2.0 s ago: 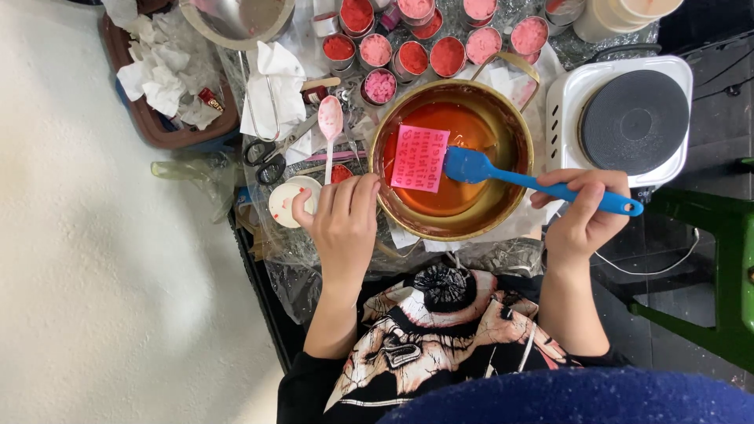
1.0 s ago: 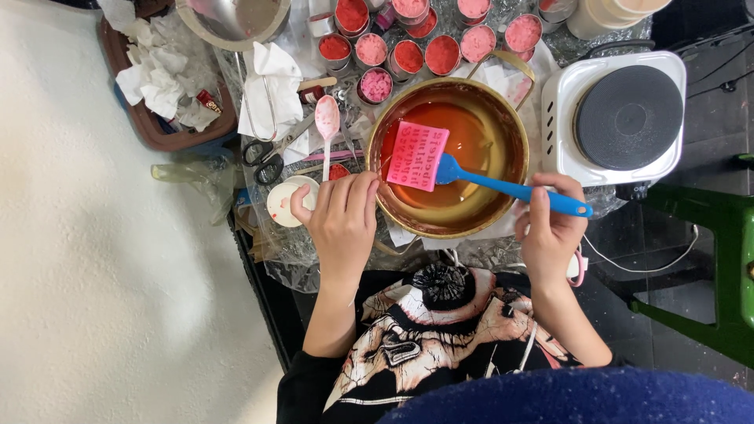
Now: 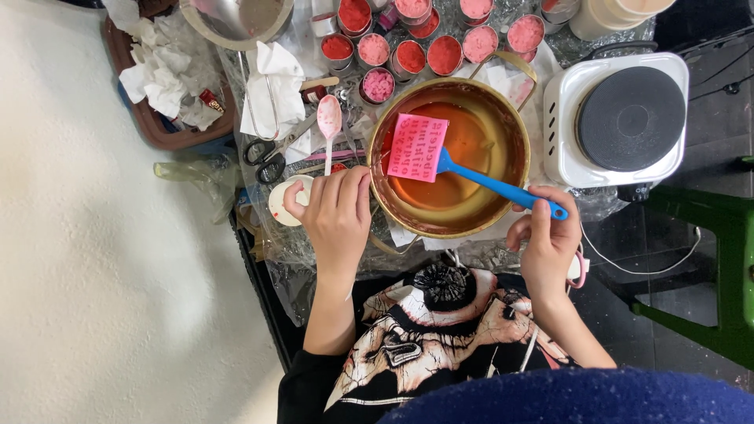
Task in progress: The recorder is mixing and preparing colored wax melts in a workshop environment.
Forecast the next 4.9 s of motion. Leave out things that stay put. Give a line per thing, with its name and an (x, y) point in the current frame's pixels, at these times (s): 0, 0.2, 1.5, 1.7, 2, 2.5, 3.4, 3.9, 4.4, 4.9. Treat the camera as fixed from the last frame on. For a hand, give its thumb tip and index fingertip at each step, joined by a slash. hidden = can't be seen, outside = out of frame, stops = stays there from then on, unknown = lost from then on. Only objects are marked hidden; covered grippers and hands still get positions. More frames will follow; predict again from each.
blue silicone spatula: (497, 186) (497, 184) (519, 185) (519, 185) (522, 186) (524, 186) (532, 183) (536, 180) (542, 180) (545, 181)
pink silicone alphabet mold: (418, 147) (422, 139) (436, 141) (437, 143) (438, 142) (442, 141) (449, 135) (454, 132) (458, 132) (461, 134)
white paper cup: (291, 201) (291, 201) (291, 201) (291, 201) (291, 201) (291, 201) (291, 201) (291, 201) (285, 201) (314, 204)
left hand: (367, 173)/(362, 172) (367, 173)/(363, 171) (363, 168)/(357, 158) (366, 161)/(352, 146) (368, 157)/(356, 140) (372, 160)/(359, 140) (330, 223)/(262, 181) (311, 210)/(267, 187) (308, 210)/(251, 183) (334, 216)/(277, 174)
right hand: (542, 202)/(534, 192) (547, 206)/(537, 194) (585, 205)/(564, 194) (589, 207)/(566, 196) (591, 207)/(568, 198) (595, 208)/(570, 202) (604, 208)/(577, 199) (608, 209)/(582, 200) (615, 211)/(587, 200) (619, 211)/(591, 201)

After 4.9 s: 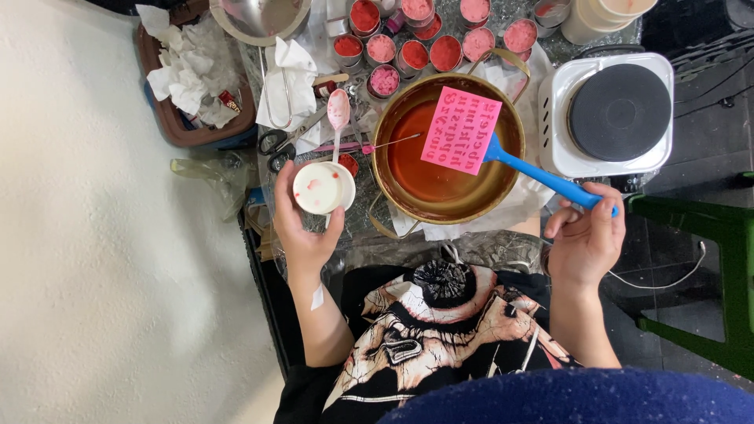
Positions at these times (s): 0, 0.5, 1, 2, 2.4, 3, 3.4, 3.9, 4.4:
blue silicone spatula: (542, 175) (547, 175) (552, 176) (552, 177) (550, 177) (575, 198) (604, 212) (566, 207) (542, 192)
pink silicone alphabet mold: (461, 131) (465, 129) (467, 129) (461, 138) (454, 140) (448, 154) (441, 136) (433, 147) (433, 147)
white paper cup: (322, 187) (347, 181) (357, 176) (405, 155) (416, 155) (410, 162) (416, 167) (343, 189) (338, 185)
left hand: (340, 204)/(288, 161) (370, 202)/(316, 158) (381, 198)/(333, 151) (426, 179)/(381, 132) (438, 180)/(401, 129) (433, 191)/(400, 137) (428, 198)/(397, 142) (361, 211)/(320, 177) (357, 206)/(316, 173)
right hand: (614, 201)/(587, 194) (621, 200)/(592, 192) (627, 199)/(597, 192) (633, 198)/(601, 192) (631, 194)/(599, 189) (677, 232)/(645, 209) outside/(693, 217) (643, 231)/(627, 225) (600, 199)/(591, 199)

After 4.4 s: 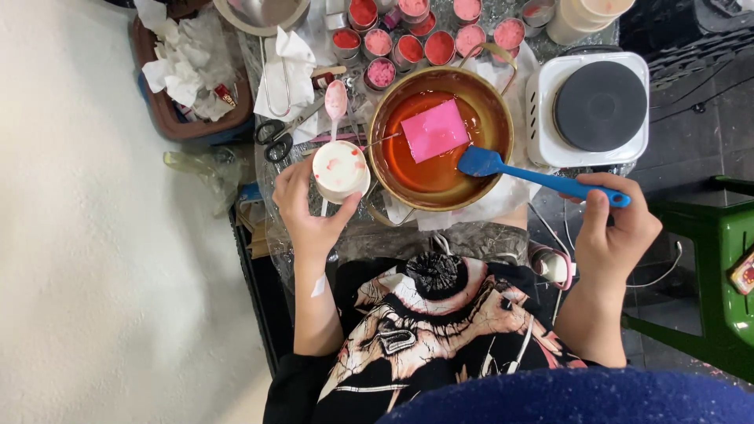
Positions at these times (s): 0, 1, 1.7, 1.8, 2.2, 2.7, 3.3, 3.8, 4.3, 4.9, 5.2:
blue silicone spatula: (540, 178) (484, 158) (483, 153) (482, 156) (483, 156) (504, 159) (486, 183) (477, 192) (471, 201) (468, 213) (486, 199)
pink silicone alphabet mold: (435, 131) (410, 116) (415, 117) (415, 122) (419, 118) (439, 119) (423, 134) (415, 144) (420, 147) (420, 158) (423, 154)
white paper cup: (341, 171) (323, 172) (347, 144) (358, 142) (376, 134) (374, 127) (363, 141) (381, 163) (396, 164) (382, 166) (376, 165)
left hand: (358, 193)/(318, 158) (343, 192)/(303, 162) (366, 169)/(323, 124) (375, 169)/(339, 119) (393, 164)/(363, 108) (391, 158)/(355, 105) (381, 168)/(341, 121) (395, 186)/(366, 135) (408, 187)/(383, 138) (395, 184)/(370, 143) (390, 185)/(366, 142)
right hand: (595, 182)/(586, 184) (527, 177)/(523, 166) (534, 173)/(524, 167) (534, 173)/(522, 167) (538, 174)/(523, 166) (561, 182)/(545, 177) (525, 214)/(522, 204) (518, 225)/(515, 216) (513, 240)/(511, 232) (506, 250)/(507, 237) (531, 227)/(529, 218)

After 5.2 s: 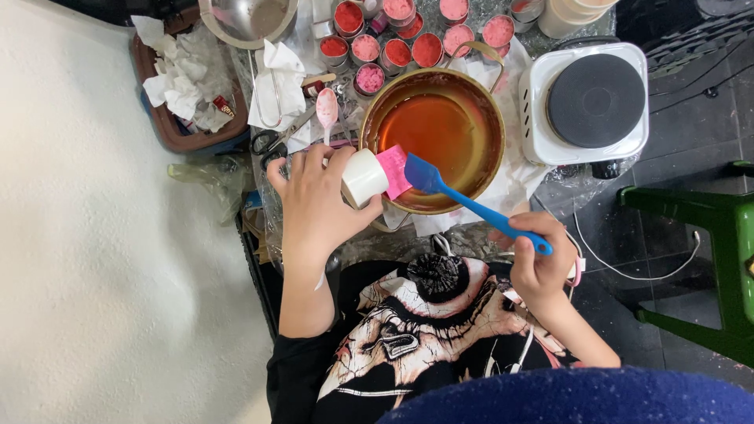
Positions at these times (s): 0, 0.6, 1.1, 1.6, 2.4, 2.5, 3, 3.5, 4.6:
blue silicone spatula: (475, 206) (486, 191) (537, 192) (522, 196) (506, 188) (520, 186) (519, 172) (502, 159) (502, 157)
pink silicone alphabet mold: (394, 172) (426, 142) (393, 136) stops
white paper cup: (363, 177) (344, 174) (307, 184) (316, 179) stops
left hand: (377, 196)/(352, 154) (364, 199)/(333, 148) (329, 202)/(284, 167) (340, 198)/(291, 167) stops
right hand: (520, 234)/(518, 224) (523, 214)/(526, 208) (582, 229)/(584, 203) (570, 225)/(568, 200) (527, 199)/(539, 199) (546, 197)/(560, 195) (541, 190)/(562, 186) (521, 180)/(536, 181) (519, 177)/(534, 180)

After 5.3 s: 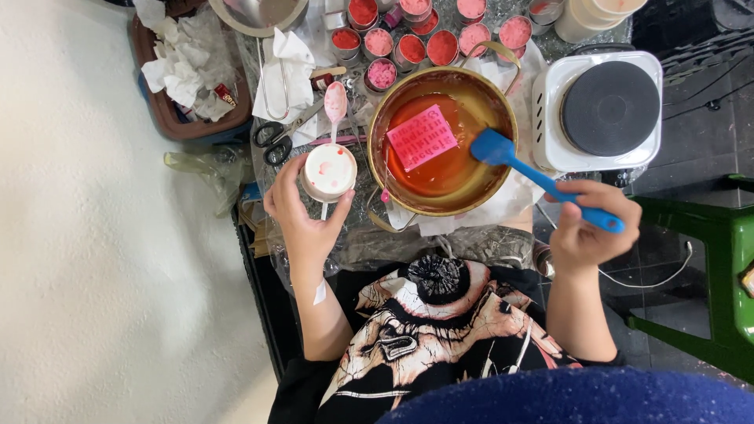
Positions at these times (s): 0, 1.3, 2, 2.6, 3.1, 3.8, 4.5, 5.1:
blue silicone spatula: (541, 179) (510, 192) (517, 173) (482, 170) (482, 167) (489, 163) stops
white paper cup: (329, 171) (325, 173) (325, 173) (345, 193) (347, 201) stops
left hand: (352, 193)/(304, 158) (348, 192)/(298, 158) (348, 193)/(295, 160) (359, 215)/(322, 176) (359, 227)/(329, 184) (340, 219)/(314, 168) (305, 172)/(299, 167) (303, 171)/(293, 172)
right hand: (567, 202)/(584, 195) (541, 205)/(553, 201) (567, 187)/(569, 183) (510, 185)/(516, 181) (527, 179)/(519, 174) (538, 173)/(530, 169) (544, 172)/(534, 170) (548, 177)/(535, 173)

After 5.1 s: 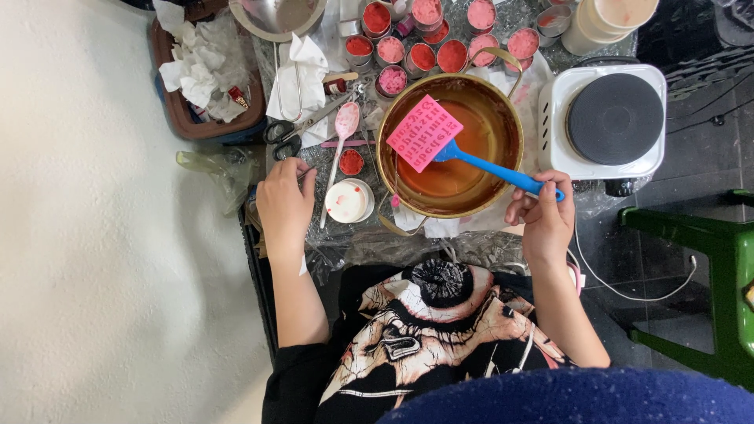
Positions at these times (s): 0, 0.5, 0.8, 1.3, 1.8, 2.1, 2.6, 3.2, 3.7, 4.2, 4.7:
blue silicone spatula: (495, 170) (503, 175) (506, 172) (517, 176) (522, 175) (522, 175) (519, 175) (515, 174) (515, 173) (505, 176) (506, 176)
pink silicone alphabet mold: (424, 133) (429, 135) (434, 131) (444, 133) (451, 129) (450, 129) (445, 130) (446, 133) (440, 137) (424, 144) (424, 143)
small metal tweezers: (307, 171) (306, 169) (359, 154) (376, 151) (391, 159) (394, 159) (399, 155) (402, 158) (394, 163) (377, 167) (379, 166)
left hand: (312, 170)/(302, 170) (302, 174)/(300, 164) (362, 162)/(359, 152) (379, 153)/(374, 141) (391, 163)/(392, 154) (396, 164)/(397, 154) (399, 158)/(398, 150) (403, 162)/(402, 153) (395, 164)/(395, 157) (379, 169)/(379, 162) (380, 169)/(379, 163)
right hand: (552, 183)/(540, 179) (563, 190)/(549, 186) (568, 189)/(554, 185) (581, 194)/(567, 190) (589, 194)/(571, 193) (588, 194)/(570, 192) (583, 195)/(567, 195) (577, 195)/(561, 191) (576, 194)/(561, 191) (566, 194)/(554, 190) (567, 193)/(555, 190)

